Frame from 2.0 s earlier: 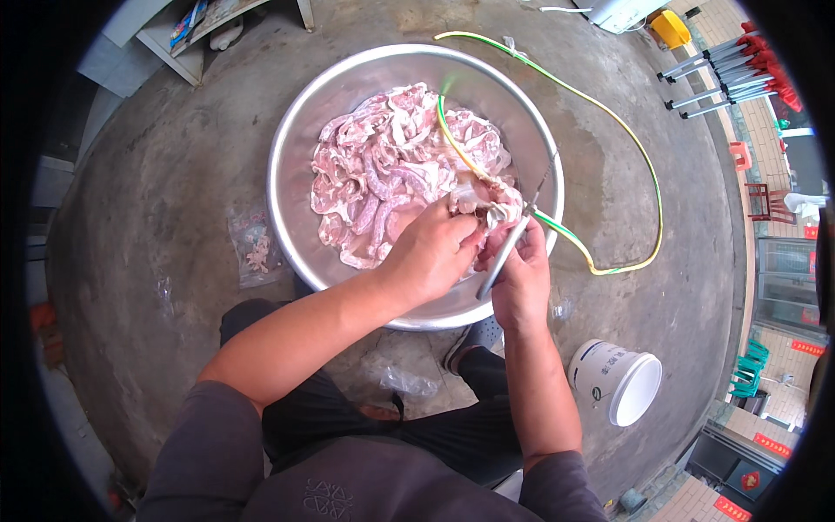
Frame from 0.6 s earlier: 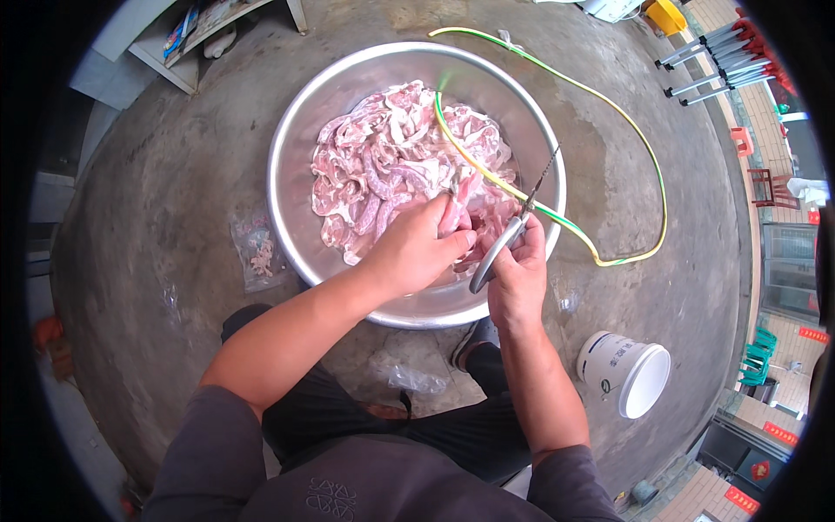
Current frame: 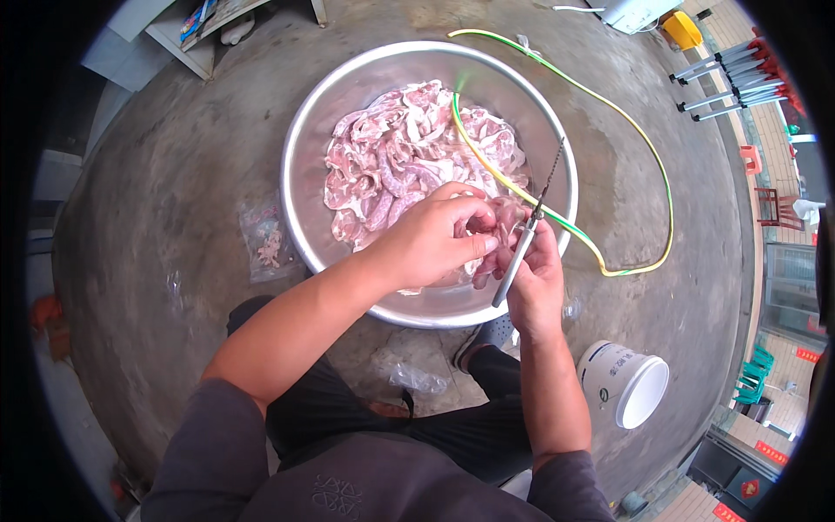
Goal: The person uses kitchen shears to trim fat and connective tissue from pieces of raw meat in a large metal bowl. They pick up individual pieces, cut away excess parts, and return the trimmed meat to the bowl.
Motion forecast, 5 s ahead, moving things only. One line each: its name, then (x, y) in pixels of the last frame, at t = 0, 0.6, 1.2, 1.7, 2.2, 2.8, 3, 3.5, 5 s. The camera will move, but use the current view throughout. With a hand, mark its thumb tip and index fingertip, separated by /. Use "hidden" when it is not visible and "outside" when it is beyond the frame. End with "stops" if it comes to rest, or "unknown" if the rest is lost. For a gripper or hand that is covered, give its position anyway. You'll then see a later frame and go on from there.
metal kitchen shears: (532, 222) (528, 220) (531, 220) (537, 222) (531, 222) (549, 220) (537, 221) (523, 226) (569, 223)
piece of raw meat: (498, 232) (496, 234) (497, 234) (497, 233) (496, 230) (492, 229) (497, 230) (495, 227) (485, 188)
left hand: (486, 245)/(484, 226) (482, 234)/(481, 229) (480, 239)/(478, 236) (482, 244)/(479, 233) (482, 244)/(477, 244) (474, 225)/(475, 230) (481, 233)/(479, 234) (478, 247)/(474, 242) (465, 207)/(463, 204)
right hand: (503, 247)/(515, 208) (501, 251)/(517, 208) (500, 250)/(520, 206) (504, 240)/(522, 206) (496, 246)/(516, 208) (510, 233)/(528, 206) (499, 239)/(520, 208) (491, 245)/(508, 207) (558, 230)/(538, 209)

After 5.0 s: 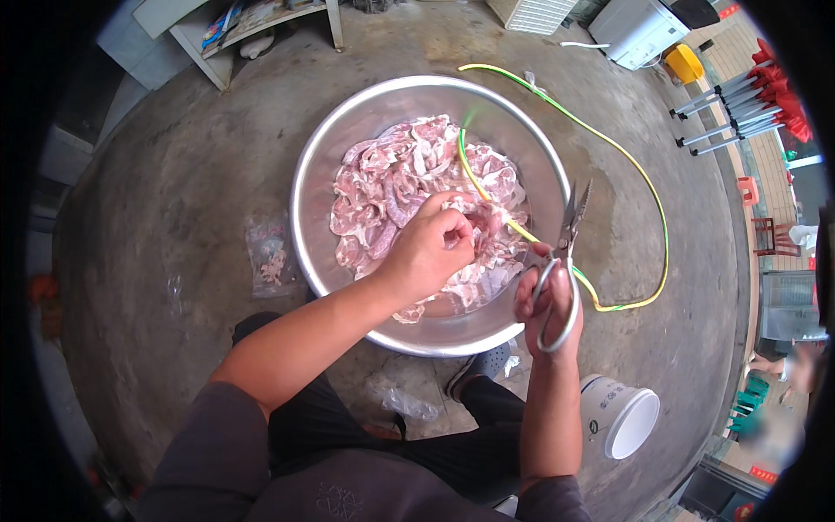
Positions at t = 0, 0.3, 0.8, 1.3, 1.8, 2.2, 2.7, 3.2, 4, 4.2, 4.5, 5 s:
metal kitchen shears: (561, 261) (538, 255) (535, 263) (512, 285) (539, 272) (540, 271) (525, 272) (548, 274) (546, 268) (551, 269) (550, 276) (543, 281)
piece of raw meat: (485, 227) (504, 260) (494, 270) (487, 269) (494, 267) (494, 270) (487, 285) (468, 284) (491, 275) (503, 271) (503, 272) (499, 260)
left hand: (466, 244)/(464, 241) (488, 280)/(484, 275) (475, 261)/(478, 249) (483, 266)/(486, 263) (483, 279)/(483, 276) (484, 278)/(483, 278) (476, 274)/(489, 259) (472, 241)/(483, 239) (479, 255)/(472, 235) (498, 296)/(492, 261) (485, 291)/(485, 255) (482, 279)/(485, 269)
right hand: (551, 268)/(533, 247) (510, 265)/(527, 242) (500, 279)/(515, 250) (483, 286)/(502, 261) (510, 274)/(513, 270) (509, 271)/(512, 268) (500, 271)/(501, 271) (503, 279)/(529, 256) (508, 272)/(536, 256) (520, 266)/(546, 255) (510, 277)/(538, 262) (501, 286)/(529, 264)

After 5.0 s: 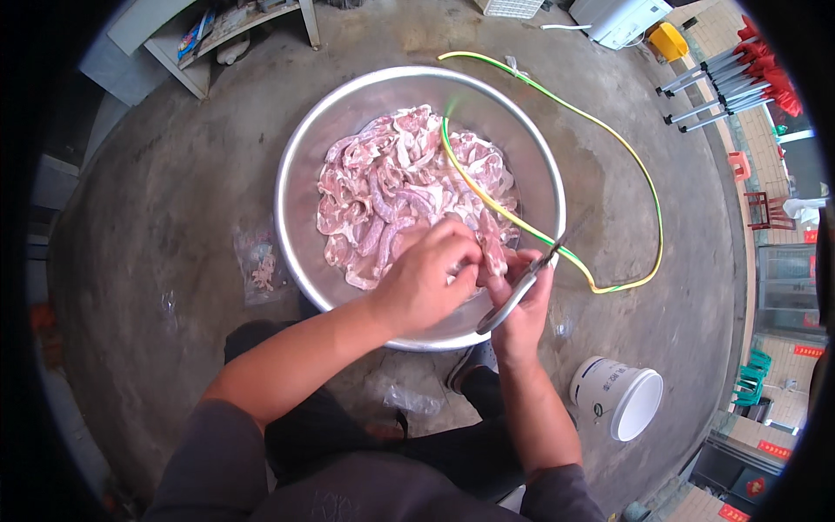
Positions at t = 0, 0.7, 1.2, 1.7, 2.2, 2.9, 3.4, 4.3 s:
metal kitchen shears: (535, 270) (532, 256) (524, 258) (527, 255) (519, 250) (469, 286) (471, 283) (480, 267)
piece of raw meat: (488, 251) (493, 260) (487, 258) (486, 257) (486, 258) (436, 191) (457, 212) (467, 256)
left hand: (471, 271)/(474, 261) (476, 274)/(470, 267) (475, 271)/(470, 265) (474, 285)/(472, 275) (467, 280)/(465, 273) (425, 202)/(427, 204) (445, 226)/(442, 226) (456, 257)/(452, 260)
right hand: (492, 277)/(520, 253) (498, 265)/(514, 245) (487, 270)/(504, 251) (492, 270)/(508, 251) (485, 269)/(504, 247) (467, 311)/(446, 296) (466, 295)/(446, 288) (486, 269)/(456, 285)

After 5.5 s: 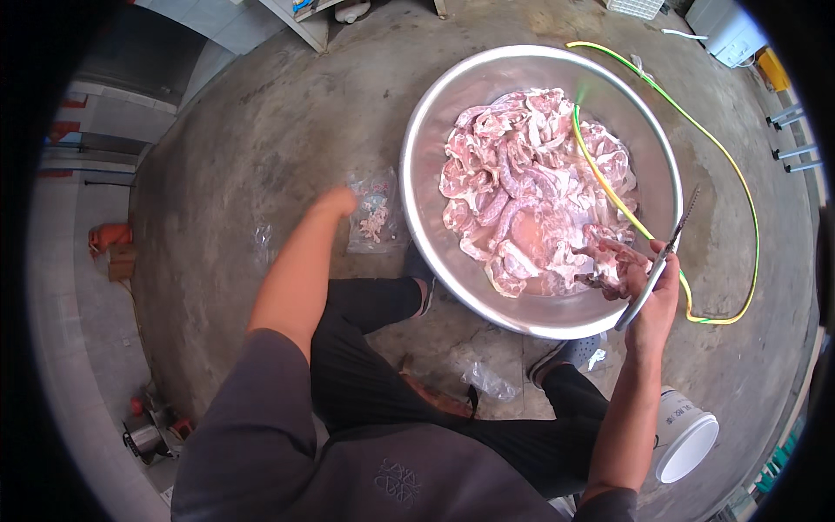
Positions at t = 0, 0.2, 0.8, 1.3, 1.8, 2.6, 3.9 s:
metal kitchen shears: (661, 258) (664, 262) (652, 259) (673, 259) (671, 253) (673, 253) (599, 281)
piece of raw meat: (608, 266) (605, 266) (611, 234) (633, 236) (636, 234) (629, 233) (595, 163)
left hand: (353, 200)/(350, 198) (377, 175)/(370, 179) (612, 258)/(621, 234) (618, 263)/(627, 242) (617, 257)/(617, 248) (624, 255)/(619, 253) (596, 178)/(606, 180)
right hand: (637, 266)/(653, 243) (633, 268)/(651, 245) (616, 261)/(647, 235) (641, 258)/(666, 239) (640, 253)/(666, 236) (640, 256)/(663, 232) (588, 288)/(577, 275)

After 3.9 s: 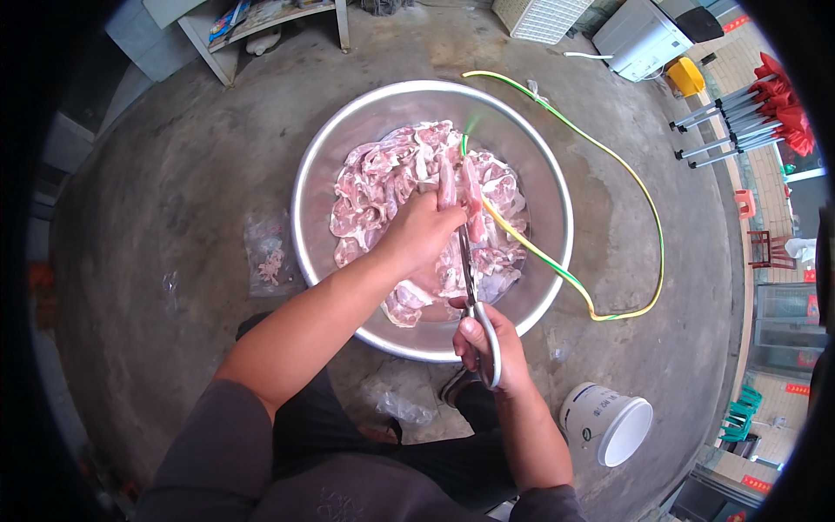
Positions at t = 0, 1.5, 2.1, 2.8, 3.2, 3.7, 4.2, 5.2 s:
metal kitchen shears: (474, 307) (500, 301) (551, 269) (538, 269) (532, 270) (527, 273) (520, 274) (497, 279)
piece of raw meat: (461, 198) (458, 191) (511, 260) (505, 267) (492, 261) (493, 272) (488, 274) (472, 280)
left hand: (461, 213)/(473, 213) (453, 215)/(454, 208) (494, 274)/(492, 267) (484, 278)/(478, 273) (478, 254)/(475, 248) (491, 271)/(493, 270) (473, 274)/(473, 271) (473, 287)/(479, 282)
right hand: (461, 316)/(452, 304) (511, 308)/(482, 296) (519, 275)/(532, 256) (508, 275)/(520, 256) (501, 282)/(517, 257) (498, 286)/(508, 264) (493, 289)/(499, 267) (479, 294)/(493, 268)

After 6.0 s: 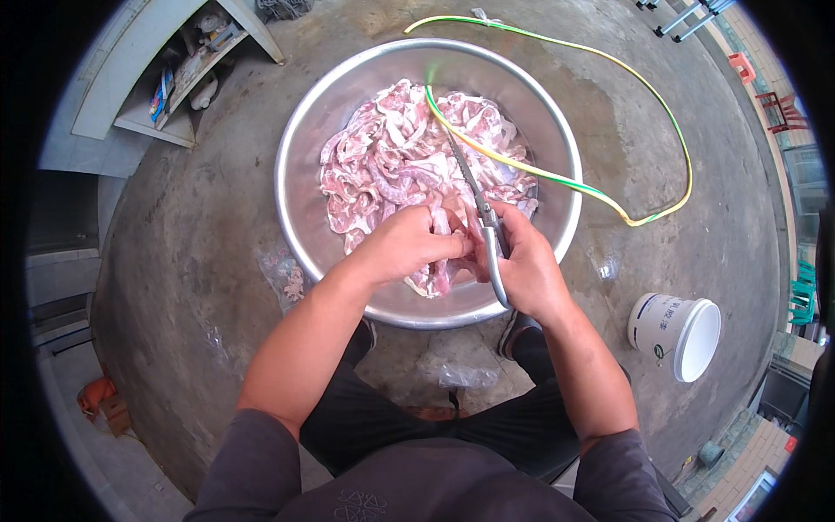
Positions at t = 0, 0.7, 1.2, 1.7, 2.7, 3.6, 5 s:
metal kitchen shears: (485, 217) (479, 228) (514, 223) (504, 217) (531, 223) (494, 253) (527, 223)
piece of raw meat: (450, 248) (433, 246) (473, 246) (467, 243) (433, 171) (422, 169) (403, 174)
left hand: (467, 242)/(473, 248) (411, 170)/(415, 176) (335, 179)/(343, 184) (259, 272)/(254, 274) (408, 176)/(396, 136) (404, 171)/(392, 133) (404, 170)/(423, 177)
right hand: (469, 245)/(477, 212) (469, 255)/(477, 219) (495, 245)/(498, 209) (490, 243)/(488, 211) (496, 269)/(494, 221) (496, 281)/(467, 254) (542, 253)/(494, 237)

